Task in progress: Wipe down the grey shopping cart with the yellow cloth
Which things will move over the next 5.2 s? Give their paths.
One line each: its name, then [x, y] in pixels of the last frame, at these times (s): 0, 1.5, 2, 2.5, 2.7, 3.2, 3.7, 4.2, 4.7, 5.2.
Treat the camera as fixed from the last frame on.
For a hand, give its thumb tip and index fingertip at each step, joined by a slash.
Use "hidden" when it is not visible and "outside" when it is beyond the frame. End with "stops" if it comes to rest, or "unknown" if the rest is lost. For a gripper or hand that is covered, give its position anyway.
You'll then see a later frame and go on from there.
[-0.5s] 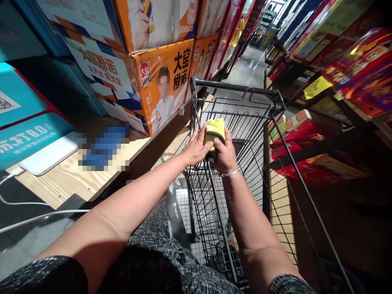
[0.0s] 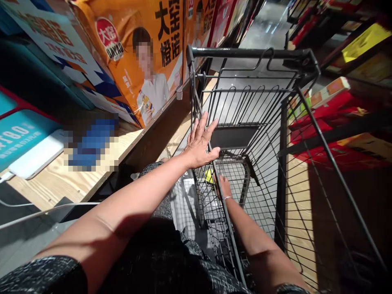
grey wire shopping cart: [257, 171] [244, 175] [244, 175] [257, 173] [252, 165] [254, 166] [261, 161] [254, 167] [248, 174] [243, 167]
yellow cloth: [210, 176] hidden hidden hidden [238, 178] [310, 140] [245, 186] [210, 184] [217, 171] [223, 199]
left hand: [216, 151]/[218, 120] [123, 139]/[106, 129] [175, 159]/[169, 134] [222, 166]/[230, 160] [220, 166]/[231, 158] [227, 155]/[230, 152] [224, 150]/[226, 149] [226, 153]/[226, 149] [225, 156]/[232, 139] [222, 160]/[231, 146]

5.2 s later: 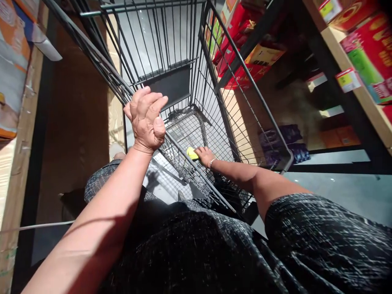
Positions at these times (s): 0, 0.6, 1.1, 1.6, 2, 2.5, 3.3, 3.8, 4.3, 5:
grey wire shopping cart: [187, 114] [184, 110] [183, 113] [189, 115] [189, 113] [185, 119] [189, 126] [196, 120] [201, 120] [212, 125]
yellow cloth: [192, 154] [229, 103] [204, 149] [175, 154] [176, 152] [177, 161] [180, 177] [244, 165] [231, 169] [201, 177]
left hand: [163, 119]/[167, 99] [176, 124]/[168, 103] [178, 115]/[164, 108] [162, 93]/[157, 84] [181, 126]/[177, 111] [171, 125]/[172, 132] [169, 134]/[175, 137] [177, 132]/[176, 134] [176, 126]/[176, 134] [181, 130]/[182, 136]
right hand: [202, 157]/[195, 153] [235, 109]/[229, 101] [207, 159]/[204, 150] [172, 155]/[171, 152] [176, 157]/[172, 148] unknown

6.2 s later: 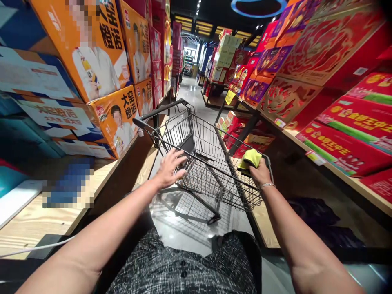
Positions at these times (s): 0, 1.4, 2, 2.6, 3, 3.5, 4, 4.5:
grey wire shopping cart: [199, 155] [211, 154] [216, 156] [216, 155] [218, 158] [216, 157] [220, 160] [212, 156]
yellow cloth: [250, 160] [152, 162] [175, 165] [188, 175] [177, 158] [225, 162] [174, 160] [184, 175]
left hand: [185, 171]/[187, 158] [155, 170]/[157, 150] [153, 159]/[157, 153] [152, 160]/[155, 150] [170, 168]/[177, 150] [176, 166]/[174, 153] [175, 155]/[173, 152] [174, 158]/[174, 151]
right hand: [247, 167]/[250, 159] [157, 168]/[147, 164] [176, 173]/[166, 168] [184, 182]/[180, 181] [181, 164]/[177, 154] [228, 166]/[221, 160] [174, 169]/[164, 164] unknown

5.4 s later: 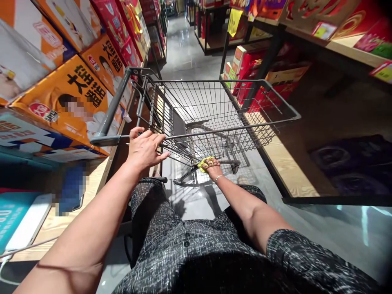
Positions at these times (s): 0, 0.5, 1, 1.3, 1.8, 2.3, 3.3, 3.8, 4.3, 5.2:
grey wire shopping cart: [202, 123] [197, 122] [196, 125] [197, 124] [193, 124] [195, 124] [197, 124] [199, 122] [195, 123] [189, 125]
yellow cloth: [206, 164] [176, 135] [260, 120] [208, 130] [242, 123] [254, 131] [214, 152] [224, 157] [252, 137] [252, 142]
left hand: [169, 152]/[165, 140] [175, 152]/[173, 136] [180, 154]/[175, 135] [181, 154]/[175, 136] [180, 152]/[171, 138] [182, 148]/[181, 133] [194, 148]/[195, 135] [206, 153]/[206, 134] stops
right hand: [204, 168]/[201, 167] [184, 139]/[174, 131] [264, 127]/[258, 118] [213, 137]/[207, 124] [247, 128]/[241, 121] [258, 133]/[252, 127] [219, 155]/[213, 150] [224, 161]/[221, 160] [251, 143]/[246, 136] [257, 152]/[252, 139]

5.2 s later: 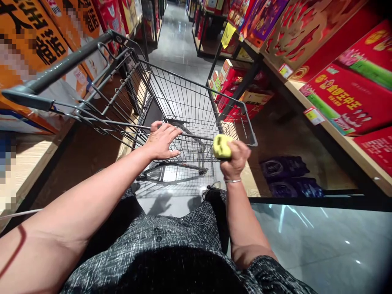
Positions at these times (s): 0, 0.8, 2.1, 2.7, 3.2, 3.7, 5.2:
grey wire shopping cart: [168, 118] [170, 113] [189, 118] [184, 116] [184, 116] [180, 118] [180, 118]
yellow cloth: [222, 147] [240, 140] [224, 152] [190, 175] [178, 153] [208, 167] [216, 158]
left hand: [180, 152]/[182, 134] [181, 150]/[183, 133] [179, 118]/[176, 117] [185, 140]/[190, 131] [181, 135]/[186, 131] [184, 145]/[187, 139] [157, 144]/[165, 142]
right hand: [224, 156]/[223, 144] [242, 146]/[238, 141] [233, 163]/[224, 153] [181, 182]/[184, 178] [184, 164]/[175, 153] [210, 178]/[200, 167] [225, 165]/[216, 153]

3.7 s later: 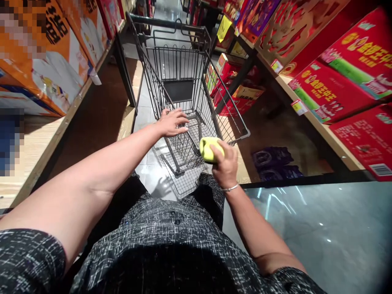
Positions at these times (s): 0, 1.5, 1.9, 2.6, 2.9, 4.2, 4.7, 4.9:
grey wire shopping cart: [184, 105] [184, 105] [184, 105] [183, 104] [184, 103] [178, 99] [177, 96] [177, 96]
yellow cloth: [210, 149] [216, 142] [180, 147] [165, 166] [175, 147] [170, 157] [164, 140] [167, 138]
left hand: [188, 131]/[189, 126] [162, 130]/[168, 129] [161, 129]/[168, 128] [158, 124]/[161, 124] [156, 124]/[159, 123] [162, 128]/[164, 129] [158, 129]/[162, 128] [158, 129]/[160, 131]
right hand: [212, 159]/[203, 149] [225, 149]/[216, 138] [187, 153]/[178, 143] [167, 170]/[162, 170] [177, 153]/[170, 147] [172, 160]/[168, 159] [171, 147]/[162, 139] [174, 140]/[167, 136]

